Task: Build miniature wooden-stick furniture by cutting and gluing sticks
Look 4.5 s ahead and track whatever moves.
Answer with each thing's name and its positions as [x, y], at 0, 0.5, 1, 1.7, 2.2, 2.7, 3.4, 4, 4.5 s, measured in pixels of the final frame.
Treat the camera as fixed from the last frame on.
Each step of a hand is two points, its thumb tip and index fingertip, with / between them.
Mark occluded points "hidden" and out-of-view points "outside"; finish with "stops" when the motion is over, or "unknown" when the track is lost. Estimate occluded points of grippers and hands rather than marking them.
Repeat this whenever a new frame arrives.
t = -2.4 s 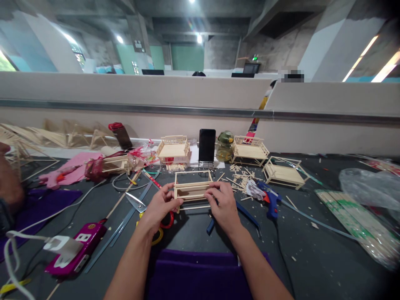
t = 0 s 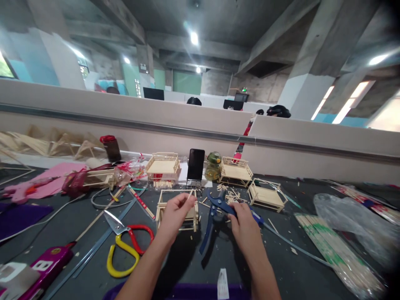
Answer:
blue-handled cutter: [219, 212] [207, 194] [222, 199] [203, 207] [204, 207] [206, 210] [219, 204] [209, 207] [208, 207]
left hand: [198, 199]/[198, 203] [204, 203]/[202, 210] [195, 201]/[201, 193] [190, 203]/[194, 209] [189, 204]/[193, 211] [193, 204]/[195, 214] [195, 200]/[200, 194] [198, 203]/[203, 206] [195, 203]/[199, 211]
right hand: [232, 214]/[226, 208] [206, 214]/[214, 194] [216, 218]/[220, 194] [213, 227]/[207, 200] [213, 229]/[207, 200] [212, 227]/[206, 205] [217, 214]/[220, 198] [213, 222]/[212, 199] [212, 223]/[211, 200]

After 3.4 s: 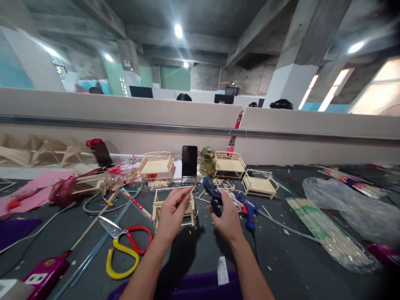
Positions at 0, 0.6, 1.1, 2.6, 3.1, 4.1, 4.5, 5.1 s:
blue-handled cutter: [214, 197] [204, 201] [202, 201] [217, 195] [211, 216] [220, 217] stops
short wooden stick: [189, 191] hidden hidden [190, 192] [187, 196] [171, 210] stops
left hand: [190, 195]/[195, 189] [193, 198]/[198, 201] [190, 198]/[195, 206] [188, 195]/[193, 191] [187, 197]/[189, 191] [156, 211]/[156, 204] [163, 212]/[159, 202] [163, 212]/[159, 202]
right hand: [213, 207]/[215, 192] [210, 215]/[207, 193] [209, 216]/[206, 194] [213, 205]/[218, 200] [208, 215]/[218, 206] [185, 211]/[182, 211] [185, 210]/[182, 210] [188, 209]/[185, 210]

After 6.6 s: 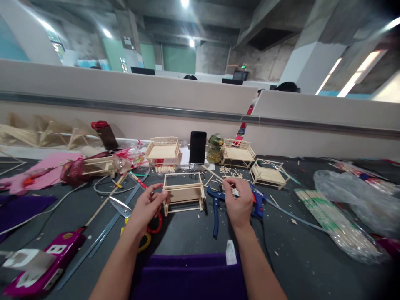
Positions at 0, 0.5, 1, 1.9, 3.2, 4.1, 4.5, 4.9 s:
short wooden stick: [218, 177] [216, 182] [214, 185] [218, 184] hidden [188, 156] [193, 167] [190, 160]
short wooden stick: hidden hidden hidden hidden [210, 178] [196, 192] [195, 170] [190, 162]
red and clear chopstick wrapper: [139, 182] [139, 182] [139, 182] [145, 186] [151, 175] [155, 190] stops
left hand: [169, 191]/[165, 185] [171, 188]/[167, 186] [156, 190]/[159, 188] [146, 198]/[147, 190] [153, 188]/[153, 185] [188, 170]/[191, 168] [191, 156]/[184, 155] [186, 153]/[179, 153]
right hand: [226, 183]/[224, 184] [224, 188]/[221, 184] [222, 189]/[219, 187] [222, 185]/[220, 186] [214, 183]/[211, 182] [195, 175]/[193, 178] [207, 170]/[204, 169] [206, 162]/[202, 162]

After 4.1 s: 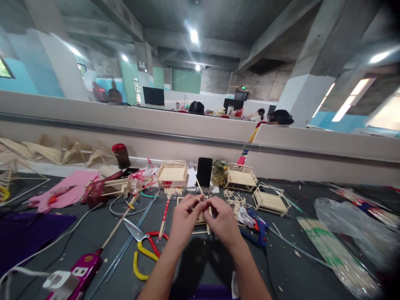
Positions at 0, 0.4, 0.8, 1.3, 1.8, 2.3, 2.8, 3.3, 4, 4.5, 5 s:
short wooden stick: [200, 188] [203, 197] [201, 191] [204, 190] [211, 192] [216, 196] [242, 190] [249, 189] hidden hidden hidden
short wooden stick: [207, 223] [205, 200] [201, 193] [204, 193] [211, 193] [216, 198] [241, 193] [245, 190] [231, 189] hidden hidden
left hand: [201, 203]/[203, 200] [203, 189]/[195, 185] [198, 186]/[191, 183] [201, 186]/[185, 177] [209, 189]/[194, 180] [217, 193]/[210, 185] [197, 186]/[194, 182] [178, 182]/[175, 179] [170, 186]/[166, 181] [175, 185]/[172, 182] [160, 193]/[155, 197]
right hand: [206, 207]/[204, 209] [216, 202]/[213, 199] [216, 195]/[211, 194] [218, 193]/[217, 191] [222, 193]/[222, 191] [232, 198]/[230, 195] [251, 195]/[250, 193] [260, 197]/[259, 194] [236, 186]/[233, 187] [233, 190]/[231, 191] [216, 185]/[212, 188]

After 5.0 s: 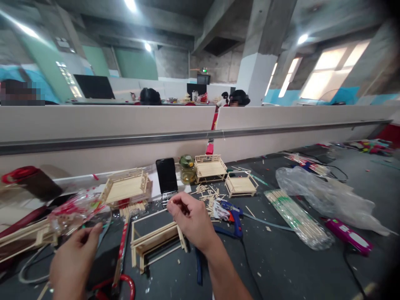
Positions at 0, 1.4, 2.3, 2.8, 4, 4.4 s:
short wooden stick: hidden [178, 217] [168, 216] [163, 215] [175, 205] [181, 201]
red and clear chopstick wrapper: [123, 246] [115, 231] [131, 221] [141, 232] [37, 285] [37, 285]
long wooden chopstick: hidden hidden hidden hidden [154, 239] [170, 227]
long wooden chopstick: hidden hidden hidden hidden [160, 236] [176, 226]
left hand: [105, 226]/[99, 234] [110, 222]/[112, 216] [127, 224]/[134, 220] [146, 233]/[154, 233] [162, 232]/[164, 234] [176, 224]/[172, 227]
right hand: [171, 204]/[168, 207] [179, 200]/[180, 200] [169, 207]/[173, 206] [171, 206]/[174, 202] [174, 200]/[179, 202] [172, 205]/[172, 203]

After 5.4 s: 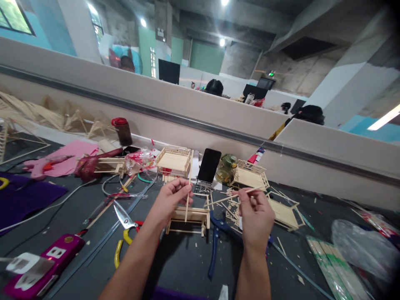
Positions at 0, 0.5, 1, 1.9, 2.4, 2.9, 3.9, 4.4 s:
blue-handled cutter: [217, 232] [217, 232] [217, 232] [217, 232] [217, 232] [217, 232] [223, 230] [237, 218]
short wooden stick: [247, 193] [235, 191] [210, 209] [220, 197] [215, 195] [204, 206] [198, 203] [213, 213]
long wooden chopstick: [188, 197] [193, 188] [207, 195] [225, 194] [223, 188] [214, 194] [206, 191] [221, 199]
left hand: [194, 186]/[191, 188] [198, 187]/[195, 190] [211, 199]/[209, 200] [211, 207]/[213, 208] [210, 203]/[211, 191] [211, 211]/[209, 208] [206, 199]/[203, 201] [217, 213]/[215, 214]
right hand: [241, 191]/[241, 192] [233, 191]/[232, 192] [215, 190]/[206, 192] [229, 187]/[225, 189] [215, 191]/[212, 194] [213, 191]/[211, 196] [221, 241]/[221, 243] [239, 221]/[236, 227]

